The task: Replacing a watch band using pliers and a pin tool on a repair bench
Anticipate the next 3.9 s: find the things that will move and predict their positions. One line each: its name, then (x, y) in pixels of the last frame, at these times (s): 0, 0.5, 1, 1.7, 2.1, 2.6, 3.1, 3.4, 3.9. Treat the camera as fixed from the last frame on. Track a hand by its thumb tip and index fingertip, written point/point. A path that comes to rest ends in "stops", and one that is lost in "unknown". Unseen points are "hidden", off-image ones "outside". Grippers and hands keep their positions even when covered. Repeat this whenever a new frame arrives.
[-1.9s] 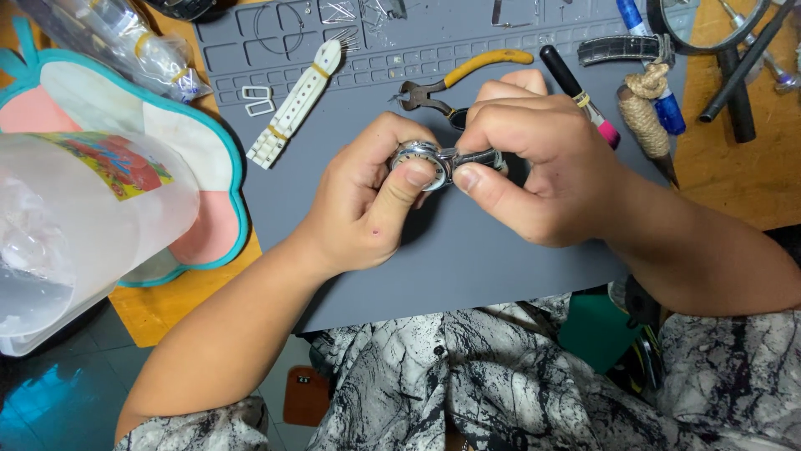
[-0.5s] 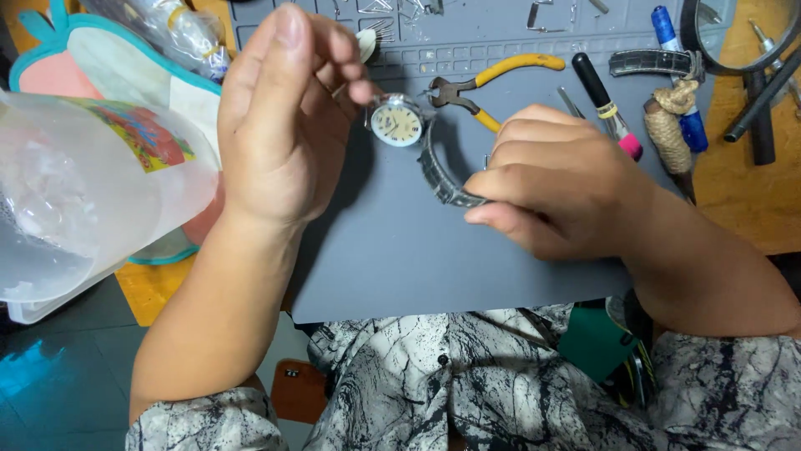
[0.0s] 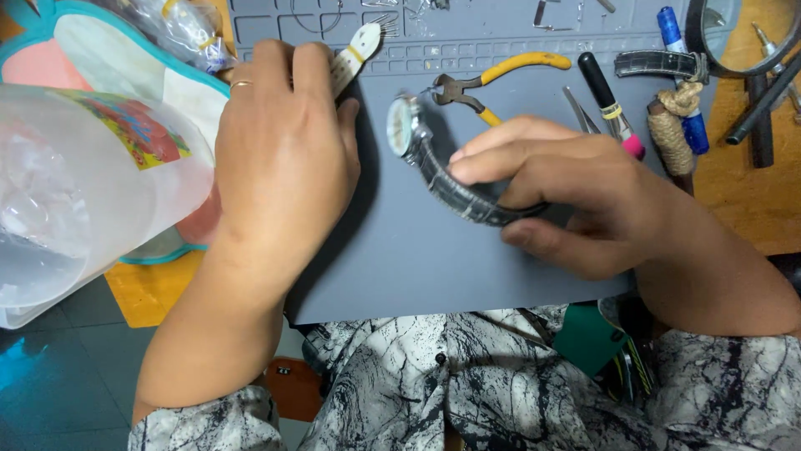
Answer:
wristwatch with black strap: (444, 188) (455, 161) (499, 161) stops
white watch strap bundle: (343, 70) (386, 61) (441, 92) (442, 122) (494, 151) (472, 152) (467, 179) (475, 158) (479, 174)
yellow rubber band: (357, 53) (405, 21) (427, 55) (427, 103) (474, 170) (484, 153) (476, 143) (482, 138) (490, 157)
yellow rubber band: hidden hidden (474, 146) (483, 154) (503, 143) (476, 189) (450, 232) hidden hidden
left hand: (344, 106)/(319, 78) (389, 86)/(384, 56) (445, 120)/(445, 96) (478, 166)/(481, 137) (487, 187)/(493, 136) (485, 174)/(499, 133) (470, 154)/(497, 107) (480, 195)/(491, 97) (485, 212)/(502, 117)
right hand: (516, 238)/(505, 220) (500, 176)/(531, 170) (474, 169)/(480, 105) (509, 156)/(517, 78) (497, 172)/(508, 129) (483, 164)/(492, 134) (503, 141)/(497, 139) (507, 127)/(502, 140) (509, 149)/(520, 152)

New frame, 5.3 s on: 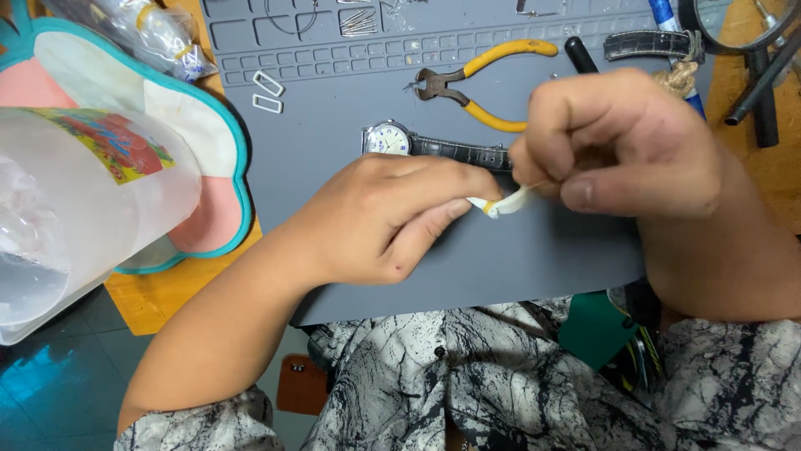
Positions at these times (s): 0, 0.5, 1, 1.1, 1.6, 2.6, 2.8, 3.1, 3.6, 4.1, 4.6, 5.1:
white watch strap bundle: (486, 204) (433, 129) (434, 134) (439, 152) (426, 139) (446, 148) (434, 156) (443, 148) (428, 147) (427, 184) (392, 77) (380, 54)
yellow rubber band: (503, 202) (463, 136) (457, 136) (478, 111) (459, 156) (498, 91) (462, 163) (506, 91) (454, 152) (511, 167) (470, 191) (470, 191)
left hand: (457, 201)/(493, 197) (431, 142)/(450, 130) (425, 150)/(447, 137) (427, 160)/(450, 141) (408, 148)/(435, 150) (434, 156)/(457, 146) (412, 152)/(441, 146) (433, 156)/(457, 147) (409, 149)/(439, 153) (404, 178)/(442, 181) (374, 93)/(394, 85) (377, 78)/(387, 59)
right hand: (567, 186)/(578, 171) (490, 190)/(488, 171) (568, 204)/(488, 143) (626, 128)/(498, 101) (517, 223)/(531, 208) (584, 159)/(506, 61) (650, 121)/(607, 175) (618, 179)/(524, 65) (490, 195)/(483, 187) (682, 168)/(637, 195) (549, 121)/(545, 131) (484, 174)/(477, 166)

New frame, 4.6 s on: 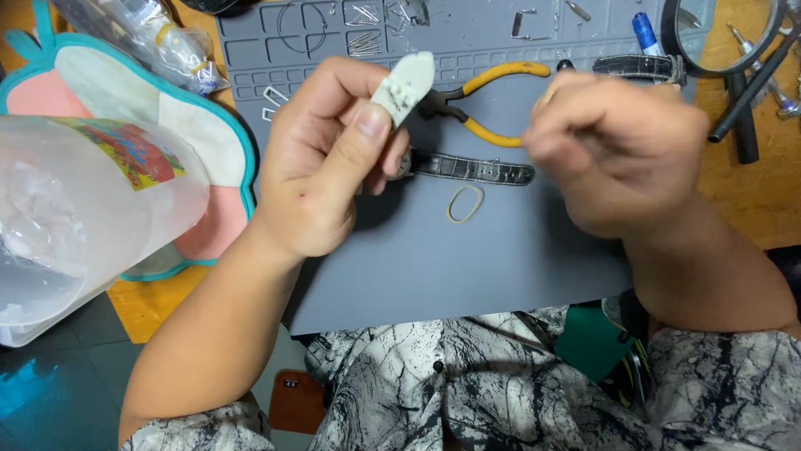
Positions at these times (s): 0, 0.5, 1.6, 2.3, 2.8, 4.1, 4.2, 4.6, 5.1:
white watch strap bundle: (394, 100) (382, 80) (404, 104) (448, 170) (444, 141) (443, 158) (444, 155) (442, 147) (466, 132)
yellow rubber band: hidden hidden (448, 144) (470, 163) (456, 133) (455, 161) (453, 160) (450, 151) (462, 151)
left hand: (378, 115)/(396, 107) (380, 101)/(388, 84) (390, 107)/(382, 86) (452, 179)/(459, 146) (443, 162)/(450, 125) (442, 180)/(443, 152) (448, 174)/(442, 145) (443, 166)/(438, 145) (441, 156)/(449, 139)
right hand: (537, 141)/(534, 149) (479, 188)/(472, 181) unknown

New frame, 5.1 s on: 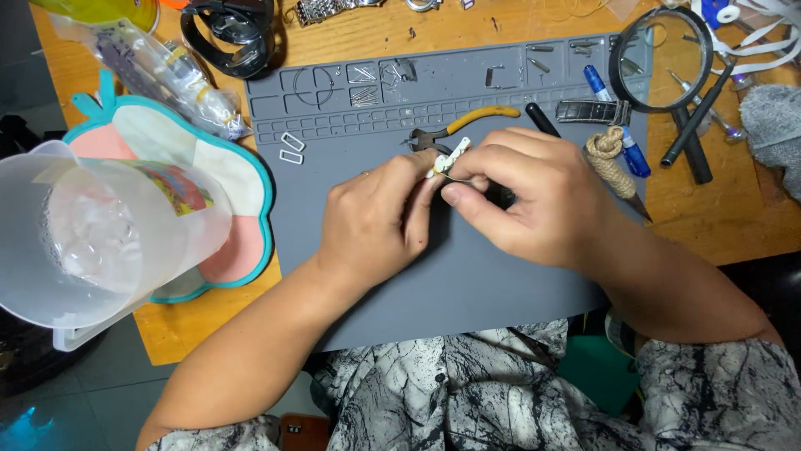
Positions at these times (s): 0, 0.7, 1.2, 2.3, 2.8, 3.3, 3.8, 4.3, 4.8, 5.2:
white watch strap bundle: (446, 160) (424, 160) (422, 168) (431, 198) (426, 159) (422, 175) (397, 164) (392, 158) (415, 154) (399, 141)
yellow rubber band: (443, 175) (438, 180) (464, 185) (426, 200) (436, 182) (426, 172) (435, 176) (433, 181) (450, 142) (450, 133)
left hand: (427, 180)/(433, 166) (420, 170)/(426, 160) (410, 179)/(430, 168) (416, 181)/(415, 210) (400, 158)/(404, 177) (417, 181)/(417, 177) (378, 156)/(392, 185) (376, 140)/(395, 173) (393, 143)/(403, 169) (370, 128)/(378, 157)
right hand: (452, 189)/(460, 185) (473, 230)/(470, 203) (513, 209)/(529, 217) (451, 195)/(460, 195) (454, 218)/(462, 215) (499, 218)/(454, 166) (475, 238)/(473, 222) (458, 249)/(456, 218) (434, 190)/(469, 161) (437, 187)/(474, 165)

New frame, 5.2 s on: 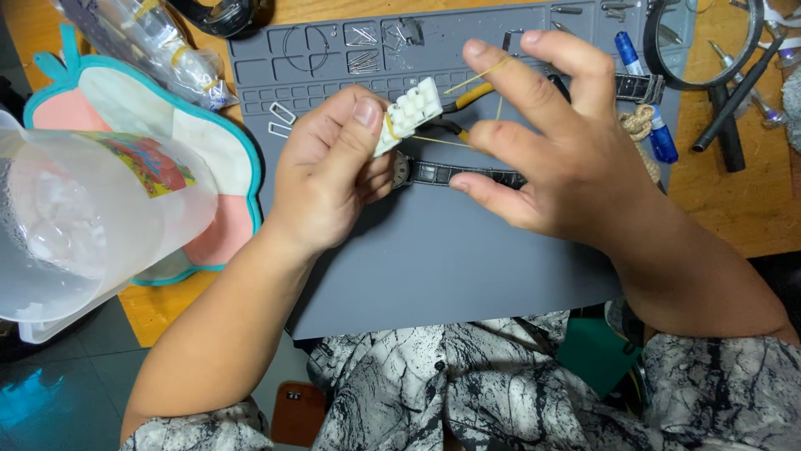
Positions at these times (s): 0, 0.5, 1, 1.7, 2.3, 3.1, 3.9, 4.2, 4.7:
white watch strap bundle: (403, 119) (409, 107) (410, 120) (414, 111) (421, 119) (438, 160) (453, 186) (419, 108) (447, 154)
yellow rubber band: (463, 110) (441, 162) (445, 160) (457, 125) (451, 120) (437, 172) (483, 164) (451, 135) (447, 159)
left hand: (370, 103)/(379, 137) (375, 102)/(386, 130) (388, 115)/(392, 133) (383, 108)/(388, 141) (389, 120)/(400, 141) (410, 159)/(418, 169) (434, 183)/(446, 171) (392, 118)/(404, 124) (420, 151)/(439, 166)
right hand: (444, 171)/(488, 148) (490, 267)/(465, 246) (530, 273)/(488, 248) (453, 200)/(491, 161) (476, 145)/(481, 94) (480, 157)/(464, 157) (545, 117)/(530, 146) (496, 172)/(477, 170) (470, 147)/(475, 147)

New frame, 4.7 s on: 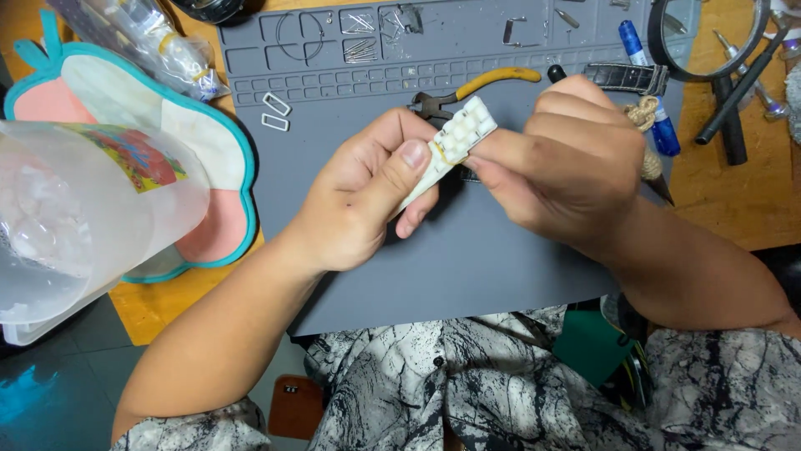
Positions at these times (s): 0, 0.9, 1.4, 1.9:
white watch strap bundle: (446, 150) (451, 190) (442, 134) (446, 122)
yellow rubber band: (446, 155) (480, 140) (466, 125) hidden
left hand: (418, 147)/(437, 162) (427, 177)/(444, 190) (414, 141)/(424, 144) (409, 133)/(420, 123)
right hand: (469, 143)/(474, 142) (525, 104)/(529, 96) (504, 116)/(513, 117) (503, 155)/(505, 61)

